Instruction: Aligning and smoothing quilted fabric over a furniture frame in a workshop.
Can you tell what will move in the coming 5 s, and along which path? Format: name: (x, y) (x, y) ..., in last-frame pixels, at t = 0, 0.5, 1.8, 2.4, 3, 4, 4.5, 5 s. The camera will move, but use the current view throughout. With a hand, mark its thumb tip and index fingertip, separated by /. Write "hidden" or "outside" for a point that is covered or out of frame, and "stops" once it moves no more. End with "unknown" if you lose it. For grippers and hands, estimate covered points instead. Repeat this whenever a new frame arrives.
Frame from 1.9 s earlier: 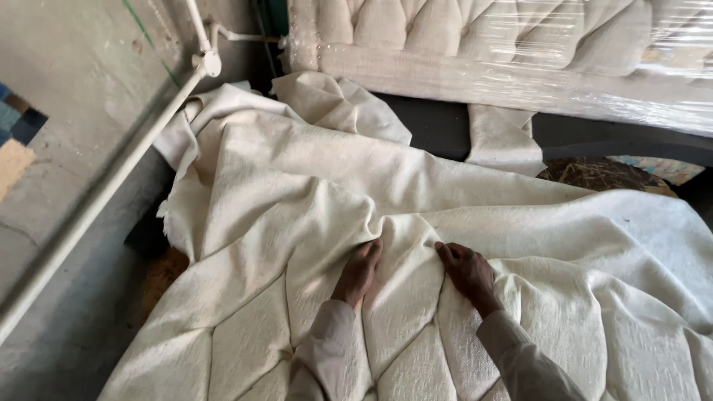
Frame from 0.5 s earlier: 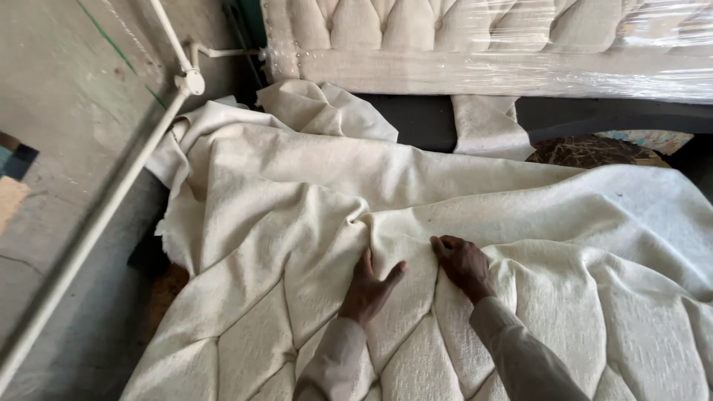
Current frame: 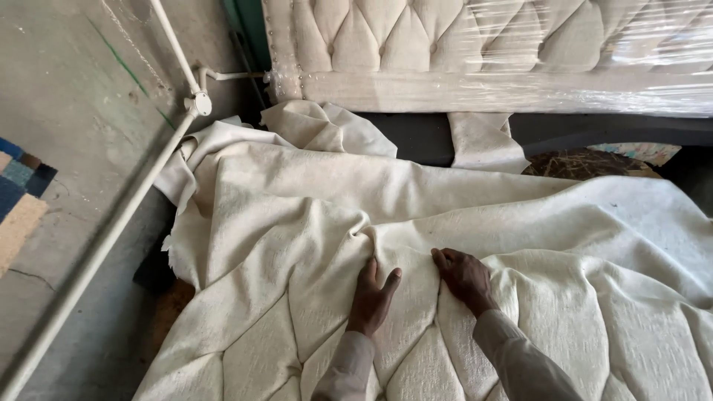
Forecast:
cream quilted upholstery fabric: (417, 278) (412, 279) (405, 276) (409, 276) (414, 269) (405, 276) (409, 275) (403, 271)
left hand: (399, 264)/(374, 251) (387, 240)/(370, 226) (360, 267)/(361, 261) (372, 247)/(376, 241) (390, 265)/(385, 240) (360, 268)/(312, 255) (363, 268)/(312, 243) (359, 261)/(314, 233)

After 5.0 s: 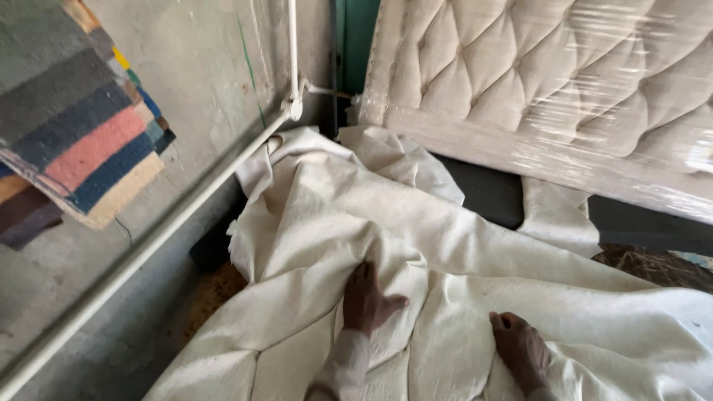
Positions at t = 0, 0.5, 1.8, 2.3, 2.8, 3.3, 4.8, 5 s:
left hand: (409, 302)/(370, 260) (380, 258)/(377, 255) (376, 289)/(355, 271) (377, 295)/(358, 267) (407, 261)/(370, 239) (389, 346)/(400, 311) (384, 264)/(377, 260) (393, 256)/(391, 242)

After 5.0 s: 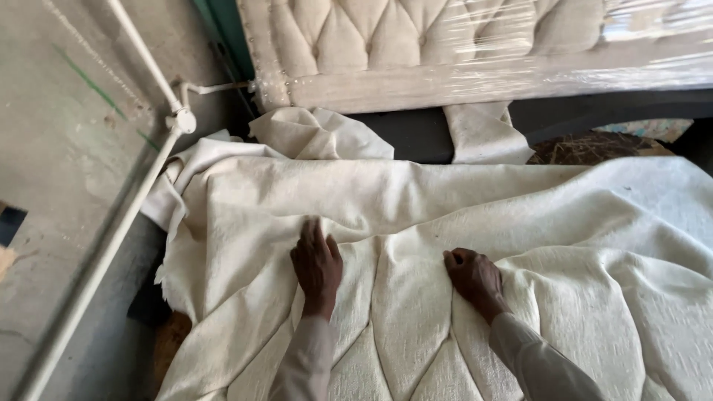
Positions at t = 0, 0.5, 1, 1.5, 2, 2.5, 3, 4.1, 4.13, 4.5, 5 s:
cream quilted upholstery fabric: (412, 281) (417, 281) (414, 282) (419, 284) (419, 284) (418, 284) (422, 286) (414, 290) (414, 289) (428, 291) (426, 288)
left hand: (333, 239)/(327, 226) (378, 287)/(379, 255) (370, 248)/(367, 253) (383, 298)/(370, 298) (378, 268)/(369, 275) (400, 303)/(377, 280) (415, 285)/(373, 259) (383, 250)/(389, 229) (382, 250)/(391, 228) (417, 271)/(421, 248) (420, 272)/(397, 246)

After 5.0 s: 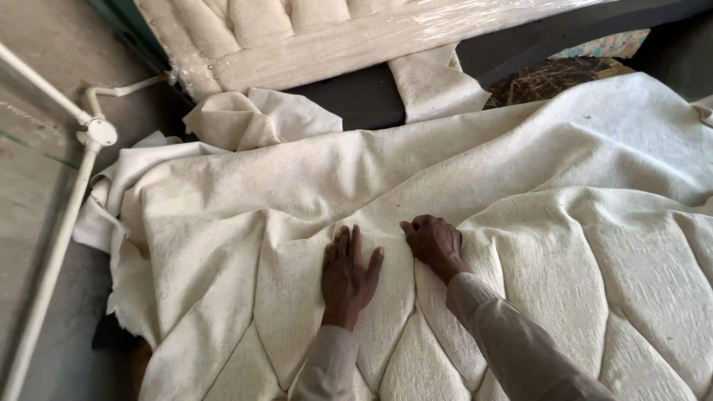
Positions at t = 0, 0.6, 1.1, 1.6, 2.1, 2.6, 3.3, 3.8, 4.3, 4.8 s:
cream quilted upholstery fabric: (390, 263) (379, 265) (388, 267) (387, 265) (383, 266) (388, 267) (366, 269) (359, 262) (364, 259) (369, 269)
left hand: (380, 249)/(354, 225) (328, 275)/(327, 250) (371, 245)/(338, 235) (377, 230)/(362, 251) (372, 231)/(368, 251) (367, 234)/(363, 241) (426, 225)/(418, 243) (449, 235)/(415, 235) (419, 206)/(418, 203) (433, 224)/(411, 210)
right hand: (405, 222)/(415, 242) (405, 225)/(414, 243) (401, 222)/(413, 235) (412, 228)/(416, 238) (496, 278)/(495, 257) (469, 221)/(483, 206) (463, 200)/(483, 196) (451, 236)/(460, 202) (435, 229)/(438, 233) (439, 228)/(438, 230)

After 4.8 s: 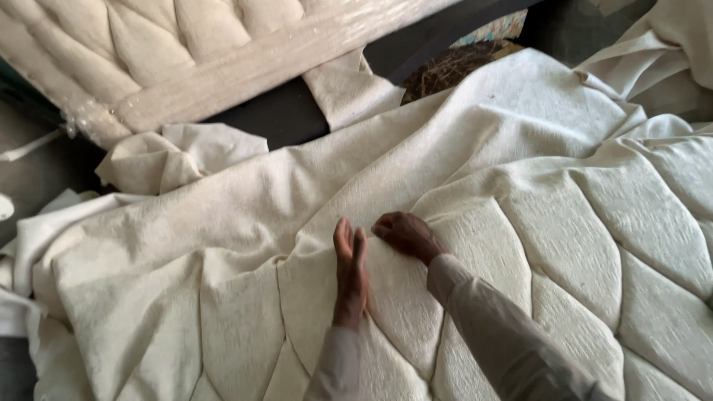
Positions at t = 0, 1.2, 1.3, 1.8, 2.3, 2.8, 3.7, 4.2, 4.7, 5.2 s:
left hand: (360, 230)/(342, 220) (354, 248)/(350, 250) (351, 248)/(352, 252) (343, 241)/(344, 239) (390, 250)/(376, 234) (391, 250)/(377, 233) (393, 248)/(376, 234) (394, 251)/(380, 234) (442, 257)/(427, 230) (442, 226)/(429, 238)
right hand: (373, 231)/(374, 232) (375, 228)/(376, 227) (375, 228)/(377, 227) (376, 228)/(376, 228) (436, 220)/(422, 203) (454, 293)/(457, 256) (431, 246)/(435, 197) (413, 225)/(421, 187) (422, 175)/(426, 160) (522, 274)/(527, 228)

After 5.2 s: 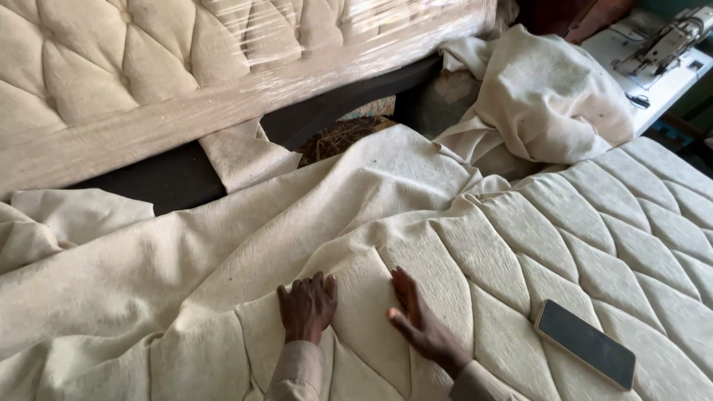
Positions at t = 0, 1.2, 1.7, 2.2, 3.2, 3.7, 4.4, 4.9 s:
cream quilted upholstery fabric: (198, 354) (207, 357) (201, 363) (209, 363) (224, 351) (226, 353) (232, 343) (234, 338)
left hand: (331, 275)/(322, 288) (329, 254)/(319, 272) outside/(313, 397) outside outside outside outside outside
right hand: (389, 310)/(395, 269) (330, 248)/(350, 232) (344, 231)/(343, 232) (341, 332)/(339, 316) (346, 321)/(340, 268) (344, 321)/(340, 269) (348, 322)/(341, 267) (350, 319)/(342, 265)

